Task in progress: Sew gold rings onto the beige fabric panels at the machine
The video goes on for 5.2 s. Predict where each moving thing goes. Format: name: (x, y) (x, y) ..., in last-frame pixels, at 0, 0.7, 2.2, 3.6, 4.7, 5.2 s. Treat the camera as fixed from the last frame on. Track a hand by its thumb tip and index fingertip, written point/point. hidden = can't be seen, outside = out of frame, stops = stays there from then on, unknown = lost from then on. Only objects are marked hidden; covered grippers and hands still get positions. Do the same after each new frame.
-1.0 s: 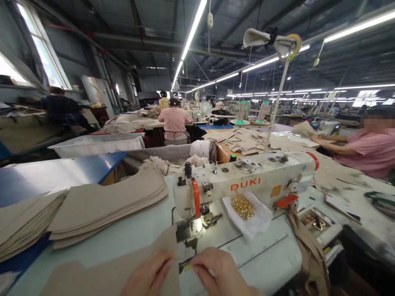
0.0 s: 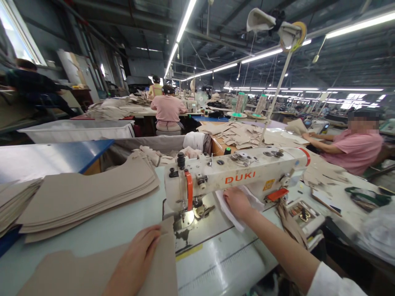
small gold ring: hidden (230, 196) (178, 275) outside (165, 291) outside
short beige fabric strip: hidden hidden (173, 273) outside (163, 295) (166, 292)
left hand: (158, 239)/(161, 240) (156, 240)/(161, 238) (170, 281)/(173, 292) outside (165, 293)/outside (166, 294)/outside
right hand: (228, 195)/(224, 200) (229, 197)/(229, 198) (177, 287)/(179, 272) outside (170, 292)/outside outside

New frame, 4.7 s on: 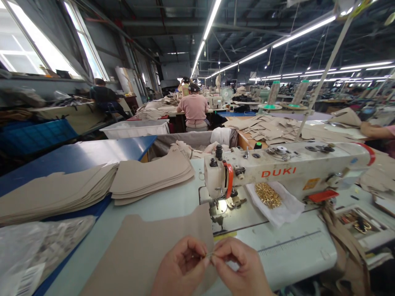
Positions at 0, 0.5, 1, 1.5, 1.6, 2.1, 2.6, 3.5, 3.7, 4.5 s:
small gold ring: (210, 257) (207, 260) (214, 241) (206, 221) (204, 221) hidden hidden hidden hidden hidden
short beige fabric strip: (209, 259) (212, 258) (219, 240) (210, 221) (208, 220) (210, 218) (213, 218) hidden hidden hidden
left hand: (211, 258)/(201, 259) (212, 259)/(201, 260) (203, 231)/(205, 229) (204, 230)/(206, 220) (203, 230)/(205, 220) (208, 220)/(210, 227) (207, 221)/(211, 226) (207, 220)/(212, 226) (207, 220)/(211, 226) (210, 219)/(213, 226)
right hand: (214, 259)/(215, 265) (212, 261)/(214, 264) (223, 247)/(220, 254) (214, 224)/(213, 225) (212, 222)/(210, 223) (209, 221)/(210, 225) (217, 224)/(215, 228) (224, 241)/(221, 238) (223, 248)/(219, 244) (214, 243)/(214, 243)

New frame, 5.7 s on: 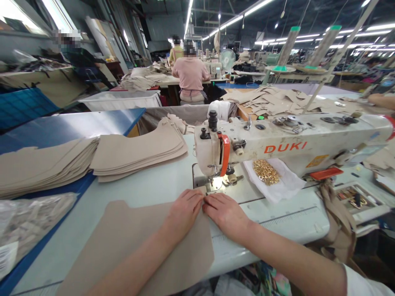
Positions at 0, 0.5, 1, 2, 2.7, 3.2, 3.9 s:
beige fabric panel: (142, 245) (153, 233) (161, 219) stops
left hand: (202, 198)/(207, 201) (209, 192)/(211, 196) (211, 184)/(214, 188) (209, 185)/(214, 186) (206, 193)/(212, 187) (209, 189)/(212, 185) (209, 189)/(212, 184)
right hand: (205, 213)/(204, 209) (209, 207)/(210, 205) (213, 197)/(213, 196) stops

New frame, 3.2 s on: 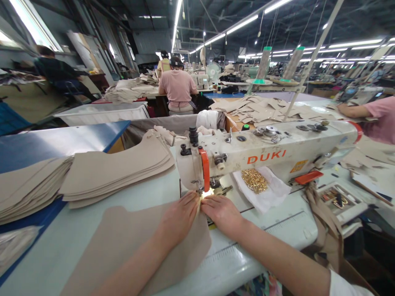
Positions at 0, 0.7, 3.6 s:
beige fabric panel: (142, 245) (142, 247) outside
left hand: (198, 205)/(202, 199) (198, 205)/(202, 198) outside

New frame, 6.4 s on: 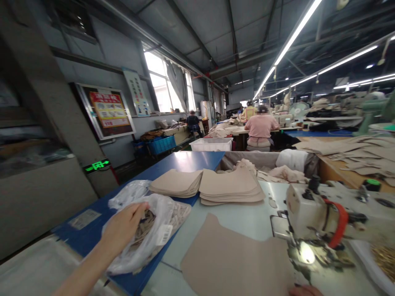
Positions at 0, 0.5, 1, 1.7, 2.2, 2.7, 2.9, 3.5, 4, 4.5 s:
small gold ring: hidden hidden hidden hidden (380, 254) (319, 272) (304, 271) (302, 281) (297, 286) (299, 286)
short beige fabric strip: hidden (305, 288) hidden hidden hidden (305, 281) (300, 278) (301, 284) (294, 284) (291, 283)

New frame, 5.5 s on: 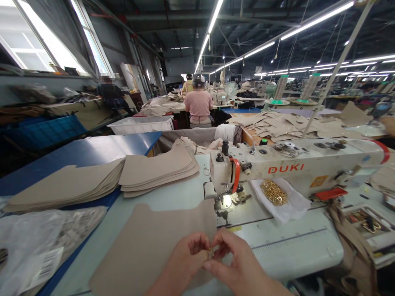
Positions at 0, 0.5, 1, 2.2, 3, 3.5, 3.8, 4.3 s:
beige fabric panel: (156, 247) (156, 247) (156, 247) (156, 247) (161, 257) stops
small gold ring: (210, 252) (209, 249) (211, 247) (215, 244) (209, 214) hidden hidden hidden
short beige fabric strip: (212, 250) (213, 247) (214, 245) (220, 243) (214, 213) stops
left hand: (205, 257)/(207, 253) (209, 255)/(205, 256) (210, 249)/(206, 252) (205, 226)/(207, 225) (208, 222)/(212, 214) (212, 214)/(216, 222) stops
right hand: (209, 269)/(212, 258) (215, 251)/(216, 256) (216, 249)/(217, 251) (219, 243)/(223, 248) (211, 215)/(216, 217) (217, 215)/(217, 219) (221, 213)/(218, 216) (222, 218)/(222, 221)

